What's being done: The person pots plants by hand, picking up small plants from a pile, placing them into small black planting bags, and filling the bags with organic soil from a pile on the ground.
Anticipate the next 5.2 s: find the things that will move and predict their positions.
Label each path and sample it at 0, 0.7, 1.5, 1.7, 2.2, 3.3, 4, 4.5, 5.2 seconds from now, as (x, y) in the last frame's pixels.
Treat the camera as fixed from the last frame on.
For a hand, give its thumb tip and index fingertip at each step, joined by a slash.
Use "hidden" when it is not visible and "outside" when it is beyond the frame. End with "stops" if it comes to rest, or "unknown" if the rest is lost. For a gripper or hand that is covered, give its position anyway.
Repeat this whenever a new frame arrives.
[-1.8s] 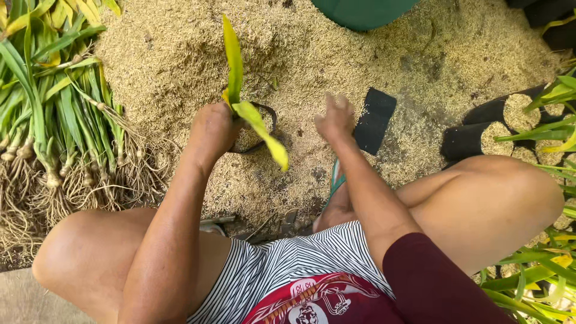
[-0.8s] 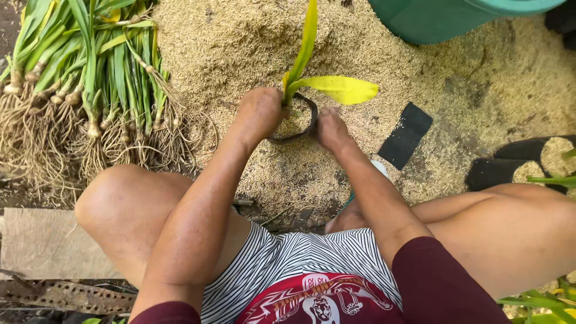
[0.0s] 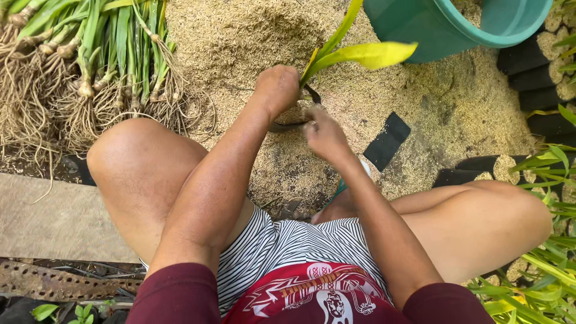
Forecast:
small plant with yellow-green leaves: (320, 61) (319, 65) (318, 62) (321, 62) (324, 62) (301, 76) (296, 65) (258, 87) (296, 75)
open black planting bag: (295, 108) (297, 107) (293, 107) (294, 107) (304, 100) (292, 111) (299, 106) (292, 111) (289, 114)
left hand: (291, 83)/(292, 89) (291, 88)/(290, 94) (292, 85)/(293, 87) (290, 81)/(292, 87) (294, 81)/(295, 88) (294, 103)/(285, 99) (292, 103)/(286, 99) (276, 113)/(269, 109) (289, 107)/(280, 100)
right hand: (307, 125)/(306, 111) (305, 125)/(308, 112) (296, 107)/(296, 114) (289, 107)/(289, 118) (280, 131)/(278, 121) (304, 117)/(299, 117) (320, 146)/(317, 140) (318, 126)/(315, 104) (315, 113)/(313, 90)

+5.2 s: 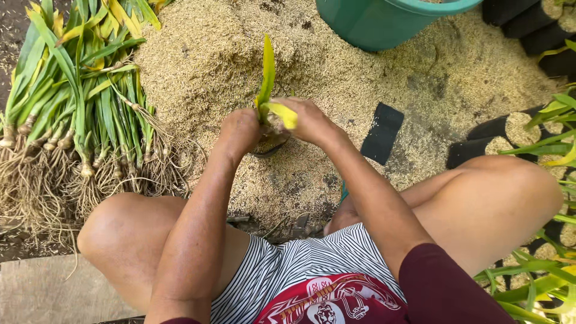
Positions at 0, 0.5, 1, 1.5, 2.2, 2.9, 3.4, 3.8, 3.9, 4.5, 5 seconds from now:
small plant with yellow-green leaves: (265, 101) (268, 117) (263, 120) (283, 81) (276, 95) (282, 73) (267, 81) (249, 94) (244, 109) (252, 117) (253, 101)
open black planting bag: (269, 138) (268, 138) (261, 132) (273, 132) (275, 127) (276, 123) (274, 127) (266, 127) (266, 137) (267, 130) (267, 133)
left hand: (267, 132)/(257, 127) (259, 130)/(257, 130) (257, 124)/(254, 130) (261, 116)/(260, 120) (268, 124)/(261, 124) (274, 117)/(264, 117) (270, 121)/(259, 125) (261, 130)/(252, 137) (256, 129)/(249, 134) (262, 130)/(259, 136) (265, 124)/(253, 126)
right hand: (287, 133)/(280, 113) (293, 138)/(287, 136) (280, 132)/(268, 125) (276, 151)/(270, 149) (266, 153)/(265, 156) (266, 147)/(271, 152) (281, 147)/(278, 157) (286, 139)/(278, 143) (282, 135)/(281, 143) (275, 128)/(271, 124) (293, 130)/(294, 134)

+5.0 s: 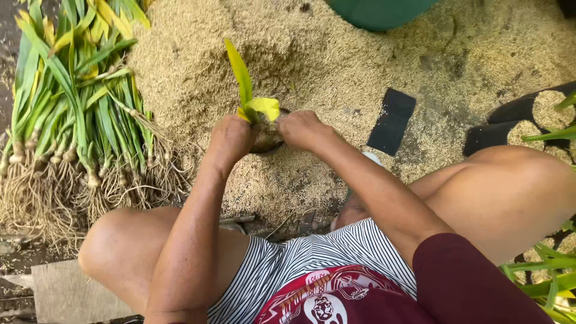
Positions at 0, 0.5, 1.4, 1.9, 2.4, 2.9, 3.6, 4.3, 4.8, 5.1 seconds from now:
small plant with yellow-green leaves: (249, 101) (225, 125) (244, 114) (252, 90) (225, 92) (268, 84) (257, 81) (261, 80) (239, 92) (231, 101)
left hand: (263, 125)/(251, 127) (240, 137)/(235, 136) (261, 133)/(262, 128) (264, 134)/(258, 122) (262, 130)/(261, 133) (255, 123)/(253, 123) (264, 126)/(258, 128) (267, 129)/(258, 128) (260, 134)/(254, 139) (255, 136)/(251, 140)
right hand: (293, 130)/(294, 132) (293, 126)/(294, 134) (302, 126)/(294, 117) (289, 127)/(282, 113) (291, 138)/(281, 110) (269, 138)/(263, 120) (287, 120)/(275, 108) (277, 158)/(259, 155) (287, 141)/(263, 126) (286, 138)/(264, 129)

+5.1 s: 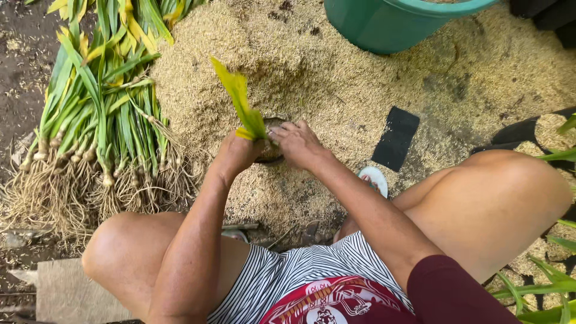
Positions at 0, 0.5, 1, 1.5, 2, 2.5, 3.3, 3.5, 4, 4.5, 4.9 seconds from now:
small plant with yellow-green leaves: (244, 108) (264, 94) (250, 95) (238, 98) (251, 96) (262, 83) (272, 107) (267, 109) (255, 92) stops
open black planting bag: (270, 141) (276, 140) (276, 139) (277, 141) (273, 142) (266, 147) (270, 150) (266, 152) (265, 144) (269, 143) (273, 143)
left hand: (265, 142)/(260, 145) (272, 134)/(271, 137) (277, 137)/(262, 138) (269, 139)/(266, 141) (268, 139)/(261, 142) (264, 132)/(266, 131) (266, 138)/(268, 136) (265, 134)/(266, 135) (204, 107)/(191, 92) (220, 130)/(222, 125) (255, 141)/(237, 119)
right hand: (294, 144)/(273, 135) (296, 155)/(278, 158) (308, 172)/(314, 142) (309, 133)/(280, 113) (288, 158)/(287, 131) (289, 134)/(284, 120) (294, 161)/(282, 160) (295, 146)/(291, 151) (289, 139)/(280, 123) (292, 136)/(284, 125) (292, 132)/(286, 121)

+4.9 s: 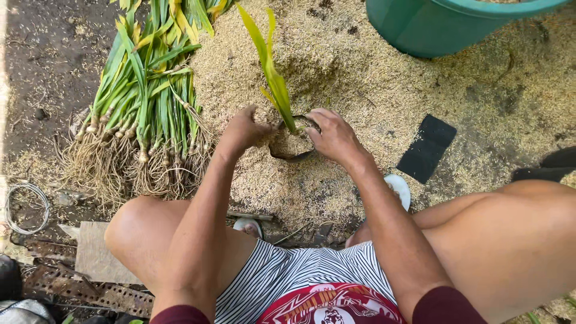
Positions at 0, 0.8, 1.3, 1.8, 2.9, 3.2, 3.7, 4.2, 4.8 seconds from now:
small plant with yellow-green leaves: (275, 83) (275, 83) (275, 83) (275, 83) (285, 86) (291, 87) (283, 73) (283, 78) (307, 149)
left hand: (275, 134)/(261, 112) (273, 138)/(273, 144) (269, 136)/(273, 139) (274, 146)/(270, 144) (285, 160)/(285, 167) (284, 159)/(284, 166) (279, 159)/(281, 165) (280, 136)/(274, 129) (289, 126)/(289, 120)
right hand: (312, 129)/(308, 118) (297, 162)/(276, 146) (298, 160)/(282, 141) (302, 163)/(283, 145) (317, 165)/(299, 150) (312, 165)/(296, 151) (307, 164)/(289, 147) (305, 133)/(304, 117) (301, 141)/(300, 136)

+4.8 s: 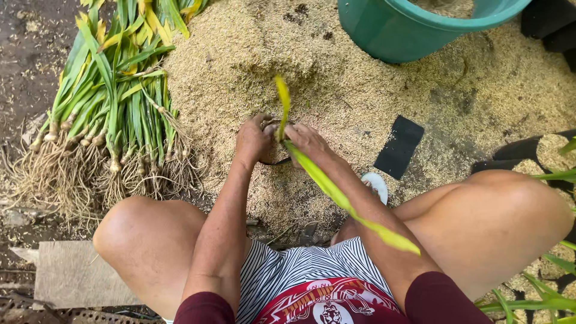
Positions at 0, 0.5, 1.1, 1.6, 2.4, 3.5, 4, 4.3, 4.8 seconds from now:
small plant with yellow-green leaves: (292, 148) (295, 185) (286, 141) (272, 145) (255, 137) (284, 110) (279, 103) (277, 109) (251, 129)
left hand: (273, 126)/(272, 121) (282, 130)/(282, 123) (274, 130)/(284, 124) (278, 136)/(285, 140) (259, 133)/(270, 147) (274, 135)/(272, 136) (275, 140)/(268, 140) (275, 137)/(268, 138) (266, 148)/(265, 152)
right hand: (286, 141)/(284, 136) (285, 152)/(280, 143) (309, 138)/(294, 132) (308, 146)/(287, 141) (303, 145)/(289, 142) (267, 162)/(261, 163) (273, 169)/(257, 162) (269, 154)/(268, 153) (292, 149)/(279, 142)

